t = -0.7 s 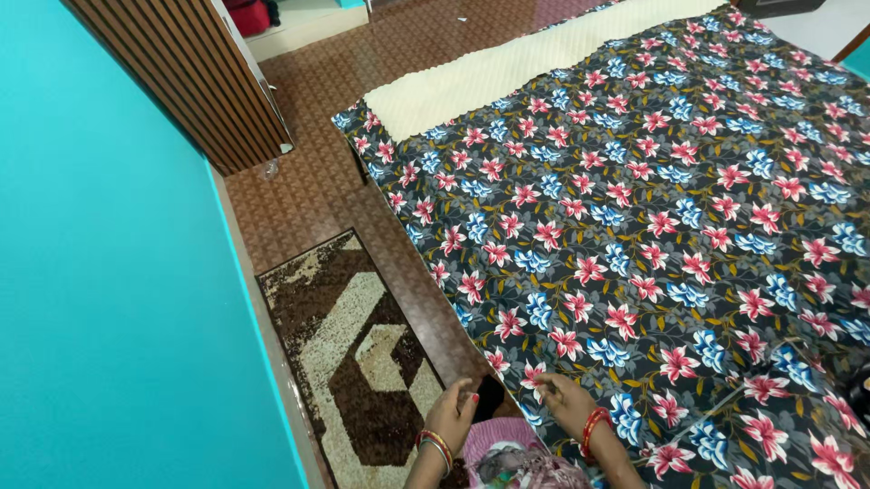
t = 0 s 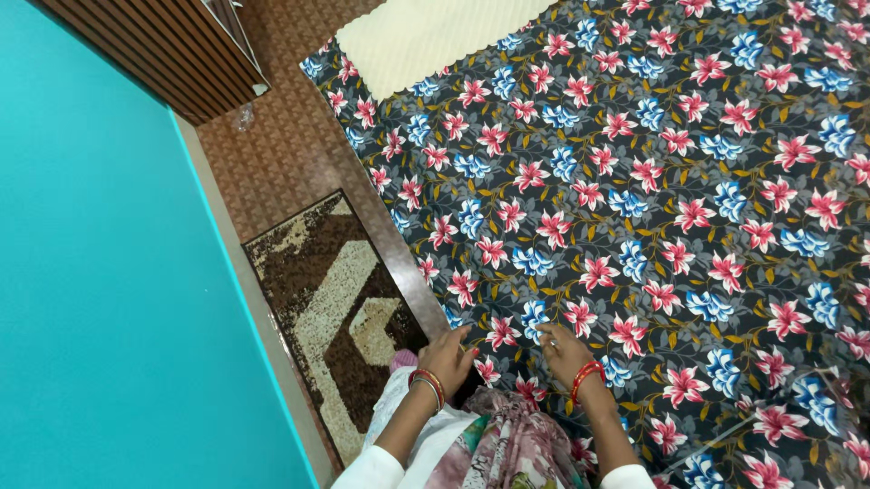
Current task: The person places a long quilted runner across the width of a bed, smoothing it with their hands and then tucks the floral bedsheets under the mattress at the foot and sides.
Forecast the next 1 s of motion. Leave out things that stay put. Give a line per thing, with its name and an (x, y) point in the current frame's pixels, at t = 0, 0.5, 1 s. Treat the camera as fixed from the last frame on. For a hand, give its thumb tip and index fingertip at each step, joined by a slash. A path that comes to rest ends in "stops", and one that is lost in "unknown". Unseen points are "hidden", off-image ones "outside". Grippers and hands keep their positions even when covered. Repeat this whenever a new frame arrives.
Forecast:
left hand: (471, 350)/(464, 326) (425, 291)/(416, 269) (289, 226)/(278, 212)
right hand: (542, 340)/(539, 327) (490, 288)/(487, 278) (339, 200)/(328, 171)

